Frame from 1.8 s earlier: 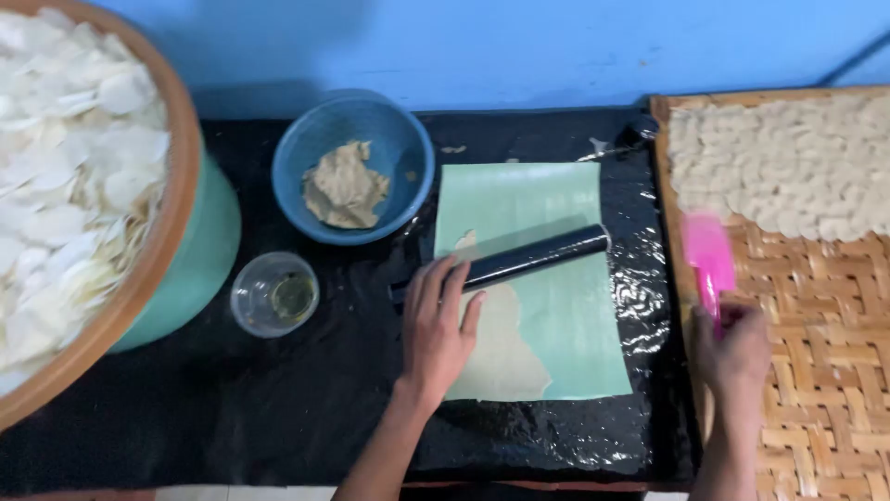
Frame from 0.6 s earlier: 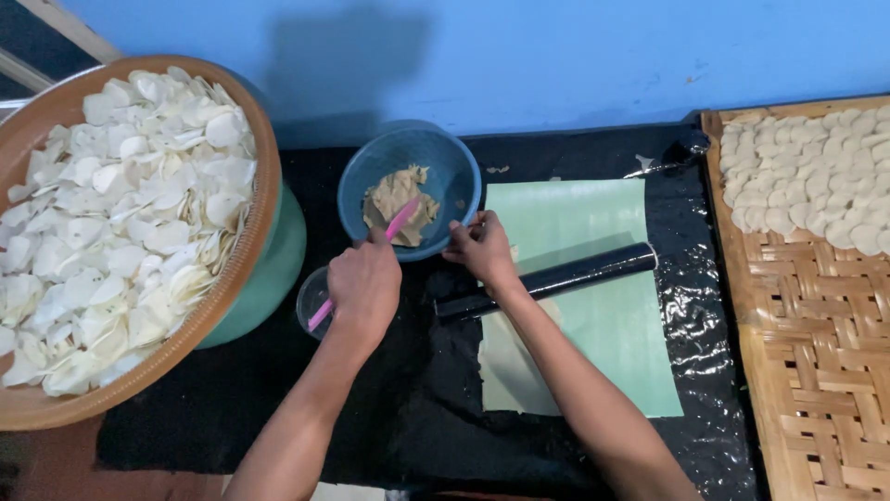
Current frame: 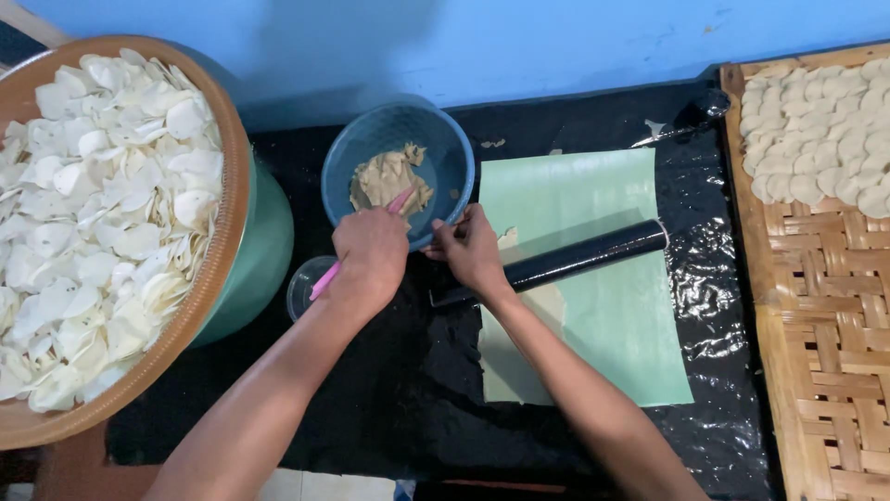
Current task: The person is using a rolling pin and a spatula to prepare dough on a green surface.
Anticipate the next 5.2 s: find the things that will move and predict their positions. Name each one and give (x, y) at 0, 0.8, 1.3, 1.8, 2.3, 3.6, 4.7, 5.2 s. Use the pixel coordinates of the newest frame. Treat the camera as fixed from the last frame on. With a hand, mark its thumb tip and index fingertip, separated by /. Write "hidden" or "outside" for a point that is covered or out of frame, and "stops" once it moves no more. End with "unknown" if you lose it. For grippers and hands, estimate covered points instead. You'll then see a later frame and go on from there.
pink spatula: (369, 237) (382, 240) (401, 251) (377, 228) (395, 229) stops
black rolling pin: (549, 266) (549, 266) (549, 266) (549, 266) (534, 289) (512, 248) (554, 359) (559, 382)
scooped lump of dough: hidden (430, 225) (439, 214) (523, 223) (586, 336) (553, 329) hidden (566, 317)
left hand: (389, 231)/(387, 237) (400, 239)/(398, 240) (408, 241)/(405, 258) (385, 241)/(375, 210) (512, 311)/(510, 269) (470, 307)/(458, 271) (529, 370)/(534, 332) (544, 386)/(534, 340)
right hand: (437, 220)/(450, 220) (436, 231)/(447, 227) (434, 224)/(473, 191) (547, 228)/(540, 205) (632, 375)/(612, 349) (575, 360)/(569, 335) (629, 362)/(628, 343) (604, 367)/(618, 325)

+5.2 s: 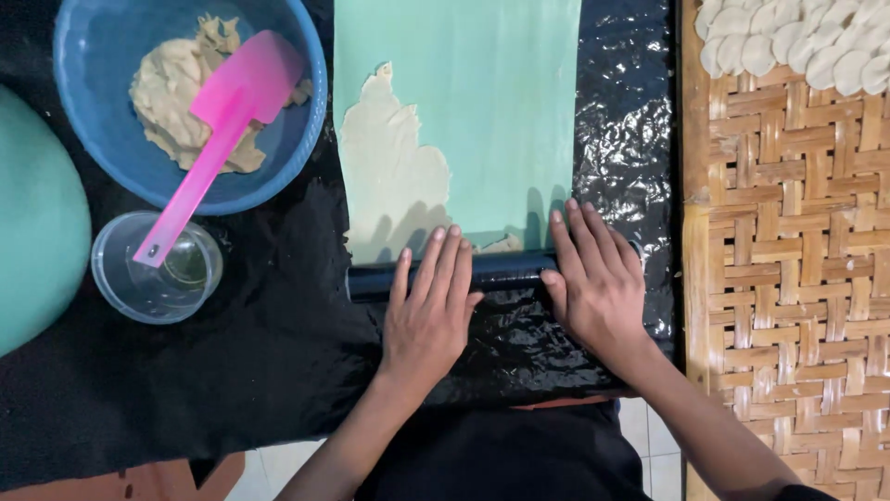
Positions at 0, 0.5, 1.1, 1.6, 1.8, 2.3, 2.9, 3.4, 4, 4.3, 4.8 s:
black rolling pin: (494, 271) (492, 265) (491, 300) (487, 273) (493, 252) (496, 206) (495, 220) (484, 192) (486, 171) (483, 213) (478, 214)
left hand: (479, 294)/(463, 243) (493, 263)/(456, 199) (450, 323)/(461, 287) (482, 286)/(443, 228) (490, 239)/(445, 177) (482, 131)/(428, 63) (465, 253)/(462, 203) (477, 194)/(441, 127) (470, 203)/(460, 144) (468, 245)/(458, 196) (478, 242)/(445, 172)
right hand: (544, 264)/(558, 212) (547, 241)/(573, 183) (549, 311)/(563, 267) (532, 278)/(559, 218) (538, 238)/(564, 174) (566, 132)/(591, 80) (559, 205)/(573, 186) (550, 137)/(555, 88) (576, 87)/(570, 72) (546, 191)/(560, 150) (548, 199)/(572, 139)

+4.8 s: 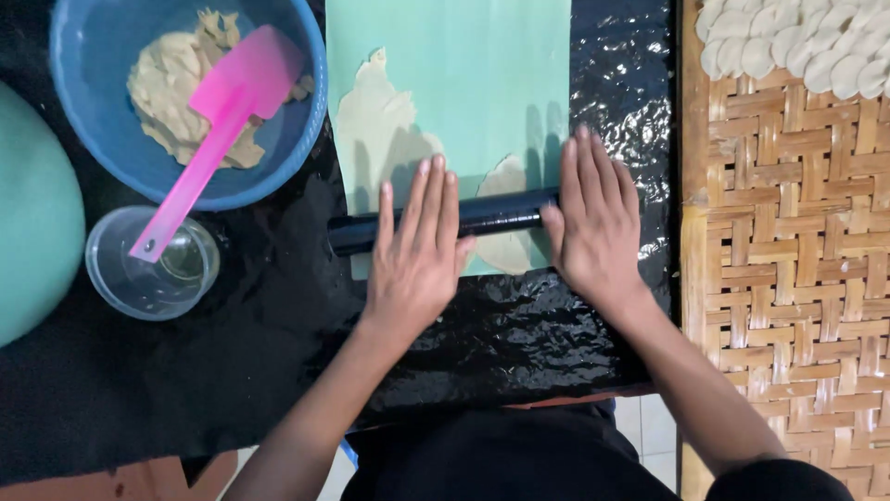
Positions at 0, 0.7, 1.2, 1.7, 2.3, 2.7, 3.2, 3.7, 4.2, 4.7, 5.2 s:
black rolling pin: (477, 217) (481, 227) (483, 231) (476, 185) (471, 141) (462, 190) (461, 234) (465, 206) (470, 247) (473, 225) (466, 181)
left hand: (477, 245)/(443, 175) (487, 240)/(448, 179) (490, 253)/(449, 190) (480, 141)/(441, 75) (480, 140)/(462, 98) (463, 217)/(455, 158) (474, 270)/(444, 207) (477, 211)/(446, 145) (483, 302)/(459, 243) (495, 259)/(459, 194) (498, 161)/(450, 97)
right hand: (548, 203)/(572, 142) (545, 220)/(575, 163) (539, 231)/(568, 172) (534, 126)/(560, 62) outside (540, 89)/(549, 48) (520, 206)/(551, 144) (529, 153)/(554, 90) (531, 252)/(560, 194) (534, 201)/(557, 143) (533, 148)/(547, 91)

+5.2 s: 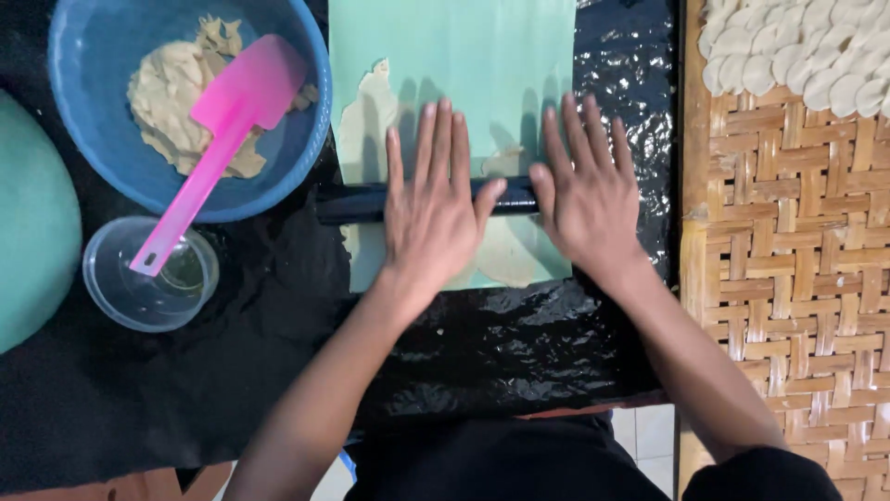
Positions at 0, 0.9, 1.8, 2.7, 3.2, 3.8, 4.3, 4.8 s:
black rolling pin: (469, 199) (478, 130) (466, 276) (467, 313) (470, 356) (466, 357) (472, 354) (473, 352)
small dough scrap: hidden hidden hidden hidden (515, 342) (503, 332) (487, 273) (489, 278)
left hand: (501, 180)/(455, 115) (475, 161)/(468, 105) (469, 300)/(444, 238) (461, 364)/(450, 311) (459, 377)/(451, 346) (456, 374)/(450, 345) (458, 371)/(453, 342) (461, 369)/(458, 339)
right hand: (536, 169)/(551, 112) outside (517, 260)/(554, 199) (522, 330)/(552, 280) (556, 346)/(554, 315) (531, 336)/(529, 323) (504, 269)/(493, 260) (503, 301)/(492, 285)

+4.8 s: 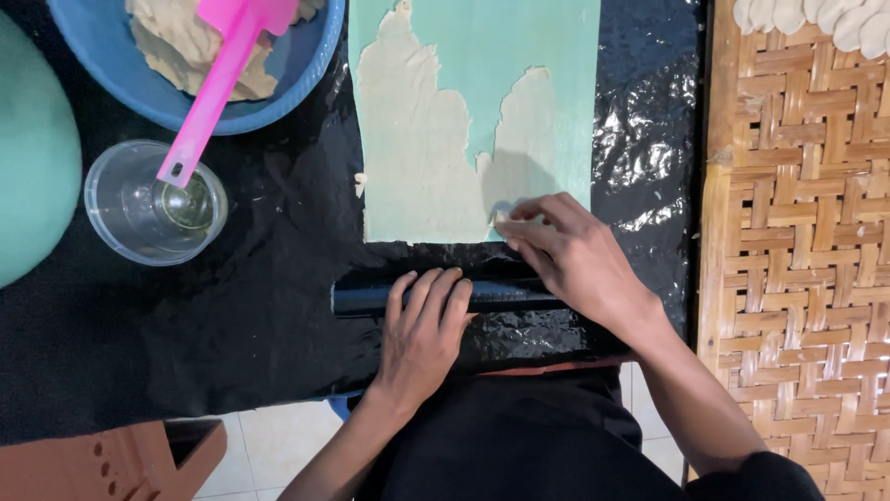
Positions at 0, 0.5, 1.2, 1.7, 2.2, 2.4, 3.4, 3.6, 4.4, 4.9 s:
black rolling pin: (481, 295) (471, 240) (474, 220) (473, 205) (476, 264) (477, 277) (483, 304) (487, 302) (501, 251) (503, 209)
small dough scrap: hidden hidden hidden hidden hidden (509, 254) (565, 229) (558, 212) stops
left hand: (468, 312)/(466, 282) (474, 264)/(468, 216) (489, 226)/(451, 159) (494, 194)/(451, 124) (481, 312)/(463, 256) (476, 329)/(462, 284) (473, 322)/(457, 292) (476, 319)/(465, 286) (504, 278)/(499, 232) (522, 207)/(485, 133)
right hand: (515, 242)/(503, 225) (546, 234)/(556, 202) (551, 188)/(573, 123) (553, 165)/(584, 102) (544, 285)/(574, 234) (544, 314)/(569, 263) (572, 237)/(572, 223) (567, 222)/(568, 207) (605, 219)/(607, 196) (585, 161)/(608, 104)

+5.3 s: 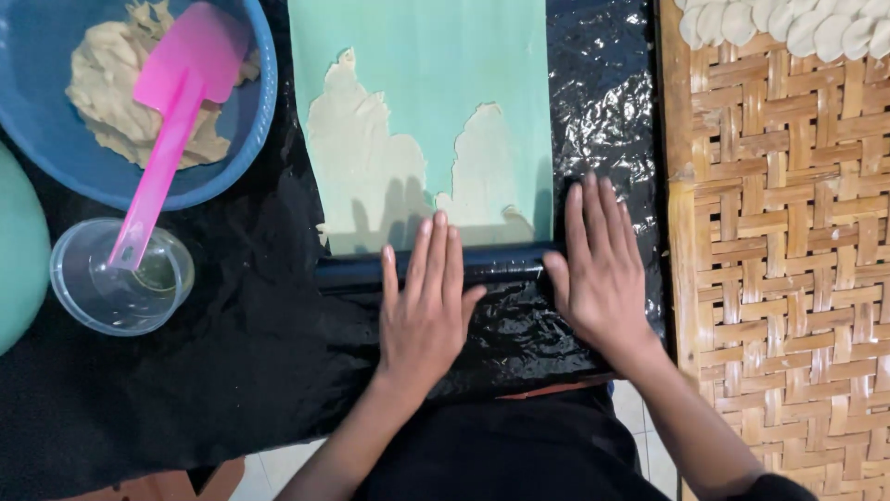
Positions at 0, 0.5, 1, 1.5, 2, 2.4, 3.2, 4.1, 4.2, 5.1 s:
pink spatula: (175, 125) (175, 125) (175, 125) (175, 125) (175, 125) (193, 137) (200, 144) (172, 129) stops
black rolling pin: (470, 264) (467, 284) (469, 220) (476, 242) (467, 267) (472, 249) (447, 274) (447, 274) (456, 245) (442, 212)
small dough ball: hidden hidden hidden hidden hidden hidden (254, 69) (534, 125) (560, 148) (519, 233)
left hand: (483, 286)/(450, 230) (458, 302)/(468, 260) (484, 198)/(444, 131) (485, 250)/(445, 187) (455, 277)/(453, 237) (212, 150)/(179, 129) (202, 144)/(209, 161) (360, 211)/(345, 174) (438, 242)/(429, 195) (416, 229)/(391, 173)
right hand: (546, 248)/(576, 184) (552, 295)/(580, 240) (544, 170)/(573, 108) (547, 230)/(580, 164) (550, 269)/(571, 219) (517, 229)/(533, 171) (369, 164)/(373, 116) (529, 140)/(539, 103) (555, 167)/(562, 132) (533, 252)/(521, 231)

